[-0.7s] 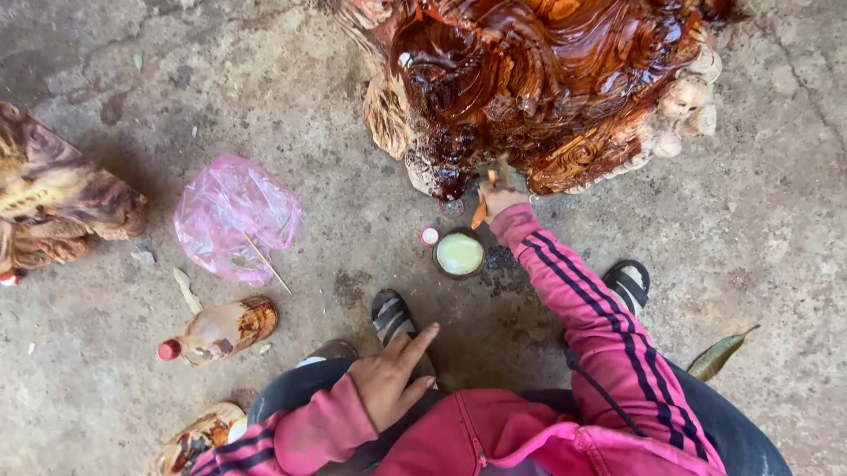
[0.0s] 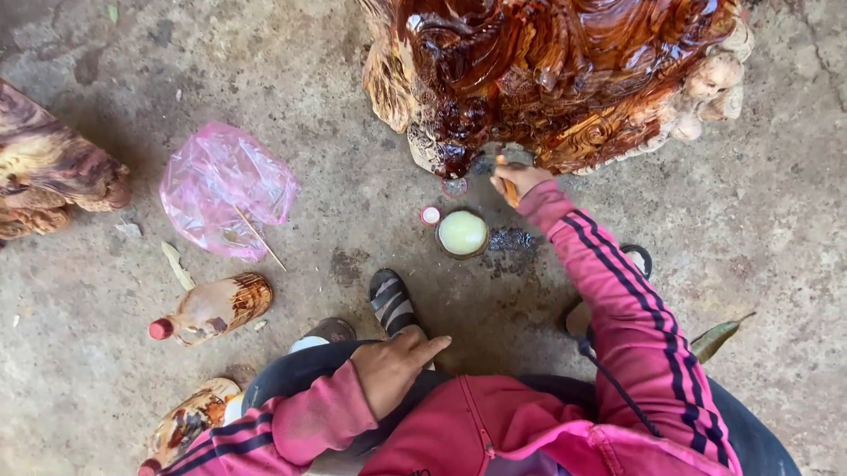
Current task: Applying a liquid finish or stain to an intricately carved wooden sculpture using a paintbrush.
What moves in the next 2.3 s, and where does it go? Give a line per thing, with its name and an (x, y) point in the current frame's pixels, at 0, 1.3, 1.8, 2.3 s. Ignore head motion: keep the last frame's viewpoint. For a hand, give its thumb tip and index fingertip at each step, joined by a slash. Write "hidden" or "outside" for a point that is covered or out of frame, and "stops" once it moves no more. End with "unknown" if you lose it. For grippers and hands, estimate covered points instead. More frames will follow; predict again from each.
orange-handled paintbrush: (506, 177) (425, 185) (385, 166) (380, 125)
left hand: (417, 362)/(448, 339) (440, 395)/(461, 357) (441, 400)/(460, 359) (435, 397)/(453, 355)
right hand: (493, 183)/(494, 181) (431, 190)/(433, 176) (400, 155)/(399, 149) (412, 115)/(394, 107)

